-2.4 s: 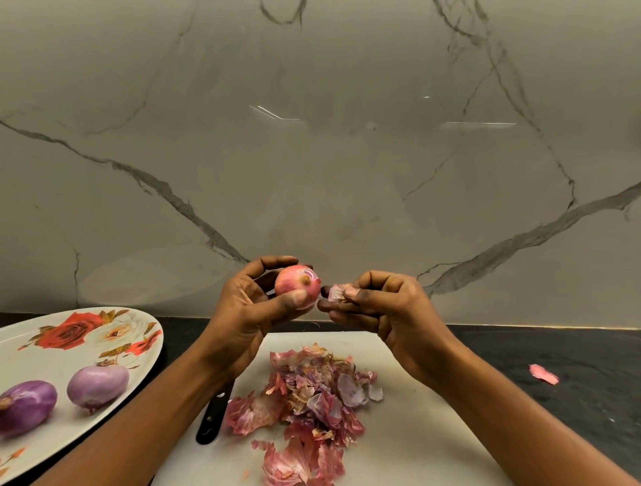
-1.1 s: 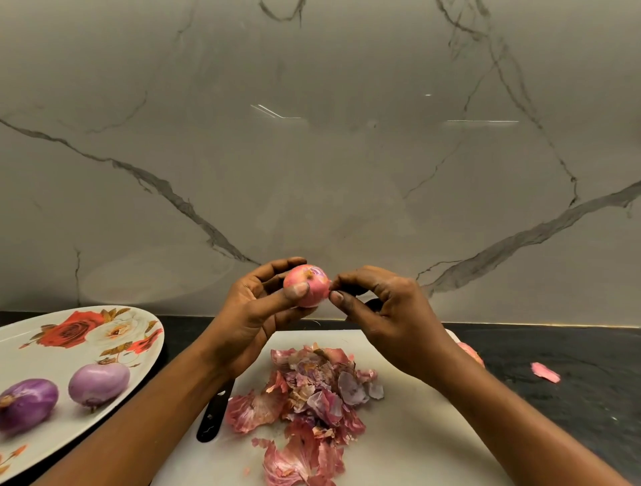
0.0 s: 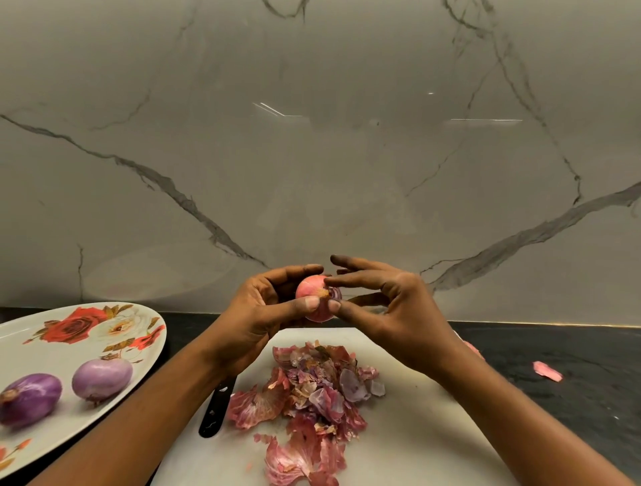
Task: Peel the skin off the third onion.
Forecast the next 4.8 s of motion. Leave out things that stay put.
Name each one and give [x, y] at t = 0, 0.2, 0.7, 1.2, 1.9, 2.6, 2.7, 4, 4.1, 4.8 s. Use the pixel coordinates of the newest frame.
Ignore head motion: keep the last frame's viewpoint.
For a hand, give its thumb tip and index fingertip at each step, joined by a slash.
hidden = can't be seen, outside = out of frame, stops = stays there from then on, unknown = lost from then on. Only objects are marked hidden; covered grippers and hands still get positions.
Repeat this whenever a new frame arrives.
small red onion: [317, 298] [317, 300] [314, 296] [306, 283] [308, 285] [313, 291] [313, 290] [310, 282] [315, 286] [322, 294]
left hand: [312, 306]/[318, 272] [318, 316]/[317, 276] [324, 318]/[313, 276] [307, 294]/[302, 264] [305, 301]/[304, 260] [315, 306]/[317, 267] [313, 305]/[316, 266] [301, 296]/[306, 258] [304, 299]/[310, 261] [311, 303]/[320, 269]
right hand: [334, 306]/[328, 276] [338, 306]/[330, 282] [336, 302]/[327, 290] [336, 297]/[329, 288] [346, 298]/[336, 284] [337, 304]/[329, 287] [338, 303]/[330, 288] [348, 303]/[338, 282] [347, 294]/[339, 276] [353, 297]/[340, 280]

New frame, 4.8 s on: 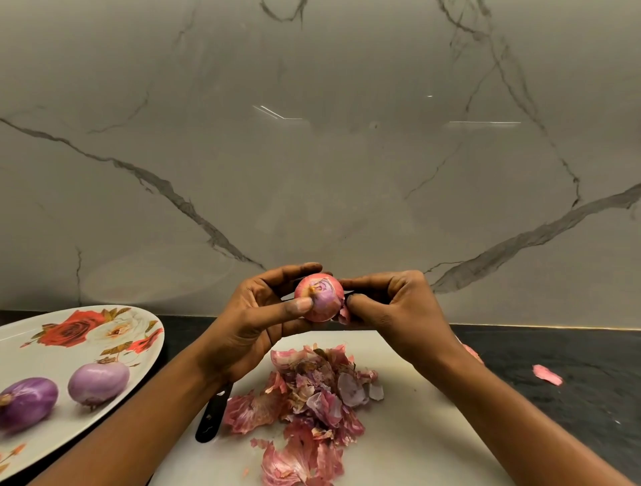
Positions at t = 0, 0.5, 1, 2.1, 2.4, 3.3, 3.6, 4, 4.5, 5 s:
small red onion: [319, 297] [322, 300] [325, 306] [315, 290] [302, 282] [322, 306] [313, 301] [319, 315] [318, 312] [312, 299]
left hand: [308, 306]/[318, 272] [313, 309]/[321, 275] [316, 322]/[322, 281] [306, 303]/[309, 266] [286, 285]/[303, 258] [309, 306]/[326, 277] [300, 299]/[320, 274] [312, 308]/[330, 283] [308, 308]/[327, 282] [298, 295]/[322, 273]
right hand: [351, 300]/[338, 283] [355, 284]/[348, 279] [347, 304]/[338, 291] [357, 283]/[357, 279] [351, 299]/[349, 294] [352, 296]/[341, 291] [353, 300]/[344, 316] [338, 310]/[333, 300] [340, 312]/[330, 293] [357, 300]/[344, 292]

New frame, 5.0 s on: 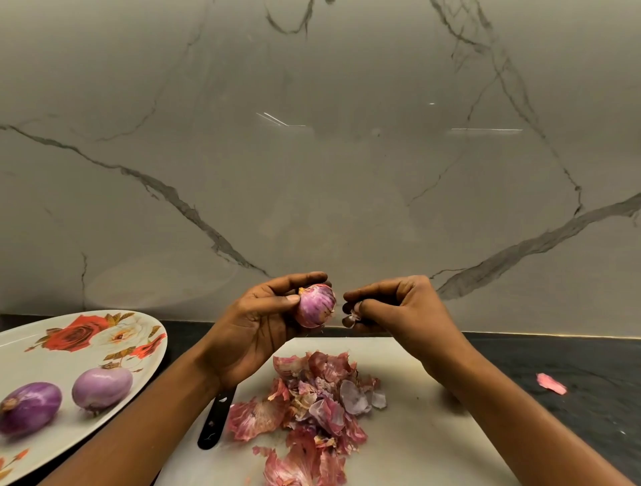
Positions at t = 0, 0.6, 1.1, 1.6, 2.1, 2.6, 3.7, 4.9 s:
small red onion: [314, 306] [320, 312] [320, 309] [316, 309] [311, 300] [315, 303] [320, 330] [315, 301]
left hand: [301, 301]/[325, 280] [313, 305]/[326, 286] [313, 305]/[329, 284] [321, 314]/[321, 288] [310, 297]/[320, 280] [314, 308]/[322, 283] [321, 363]/[328, 306] [308, 303]/[320, 281]
right hand: [360, 307]/[347, 298] [338, 320]/[334, 298] [346, 302]/[337, 304] [346, 300]/[342, 302] [343, 306]/[348, 304] [355, 300]/[346, 290] [341, 327]/[335, 315] [341, 304]/[337, 308]

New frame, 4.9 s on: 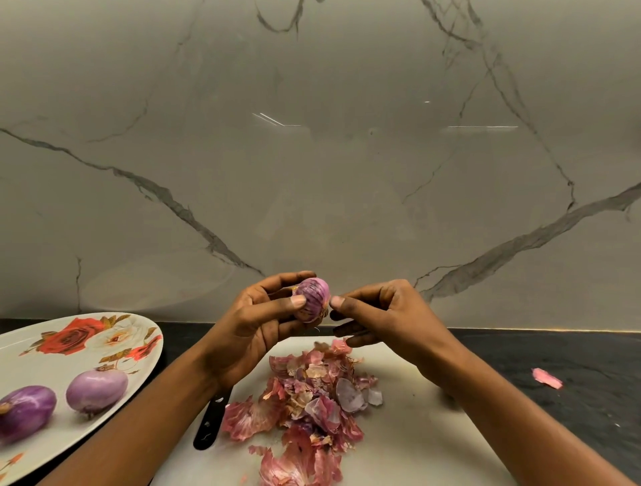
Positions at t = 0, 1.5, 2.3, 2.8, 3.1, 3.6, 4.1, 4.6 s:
small red onion: [311, 300] [321, 306] [320, 307] [319, 308] [319, 309] [319, 320] [320, 330] [320, 330]
left hand: [303, 302]/[315, 279] [309, 308]/[323, 283] [313, 300]/[328, 283] [310, 315]/[321, 293] [316, 317]/[324, 295] [315, 352]/[325, 299] [314, 360]/[330, 304] [313, 359]/[330, 303]
right hand: [336, 302]/[332, 306] [337, 305]/[338, 308] [323, 331]/[326, 286] [332, 317]/[328, 282] [334, 315]/[331, 279] [337, 313]/[335, 303] [337, 320]/[334, 316] [336, 317]/[333, 317]

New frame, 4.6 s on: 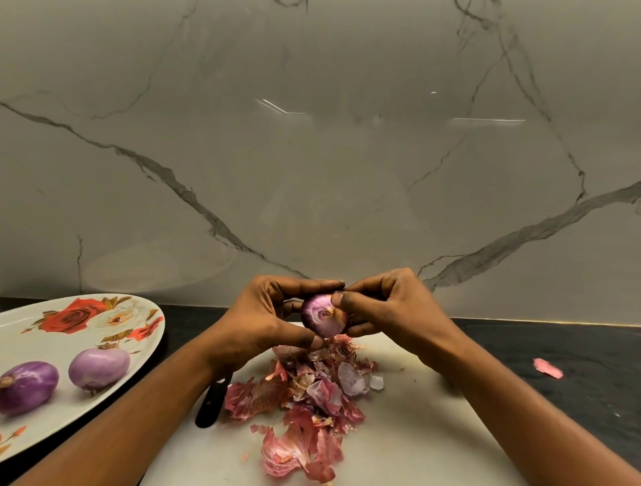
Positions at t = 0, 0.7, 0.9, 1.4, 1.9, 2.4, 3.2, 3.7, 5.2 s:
small red onion: [324, 315] [322, 307] [321, 304] [325, 305] [324, 302] [314, 281] [322, 303] [320, 301] [320, 291]
left hand: [315, 343]/[334, 288] [318, 337]/[330, 283] [318, 334]/[327, 282] [317, 336]/[329, 280] [320, 330]/[330, 278] [307, 307]/[315, 262] [321, 330]/[327, 281] [320, 324]/[325, 279] [318, 320]/[320, 268]
right hand: [340, 302]/[336, 302] [351, 296]/[342, 283] [343, 304]/[337, 287] [345, 304]/[337, 290] [351, 293]/[343, 285] [372, 272]/[371, 282] [337, 304]/[329, 287] [342, 291]/[327, 286] [338, 298]/[331, 276]

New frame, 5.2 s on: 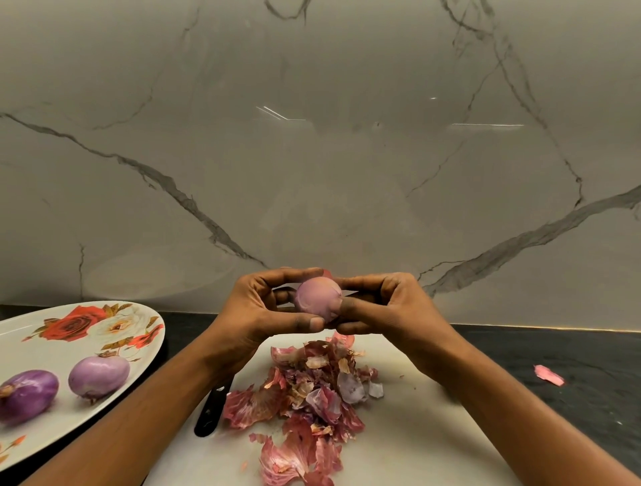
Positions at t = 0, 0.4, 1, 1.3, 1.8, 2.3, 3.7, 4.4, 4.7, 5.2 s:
small red onion: [319, 299] [318, 295] [316, 301] [318, 302] [319, 302] [322, 300] [317, 287] [325, 314] [323, 309] [323, 306]
left hand: [317, 327]/[319, 275] [318, 319]/[322, 273] [305, 308]/[324, 275] [306, 318]/[327, 280] [309, 315]/[326, 277] [311, 312]/[325, 274] [300, 276]/[317, 268] [317, 318]/[326, 287] [311, 319]/[324, 283] [310, 317]/[325, 283]
right hand: [336, 305]/[330, 283] [342, 306]/[333, 283] [346, 289]/[340, 300] [341, 303]/[341, 303] [342, 304]/[343, 303] [347, 308]/[344, 300] [349, 290]/[339, 304] [346, 310]/[341, 316] [348, 302]/[340, 310] [340, 314]/[336, 306]

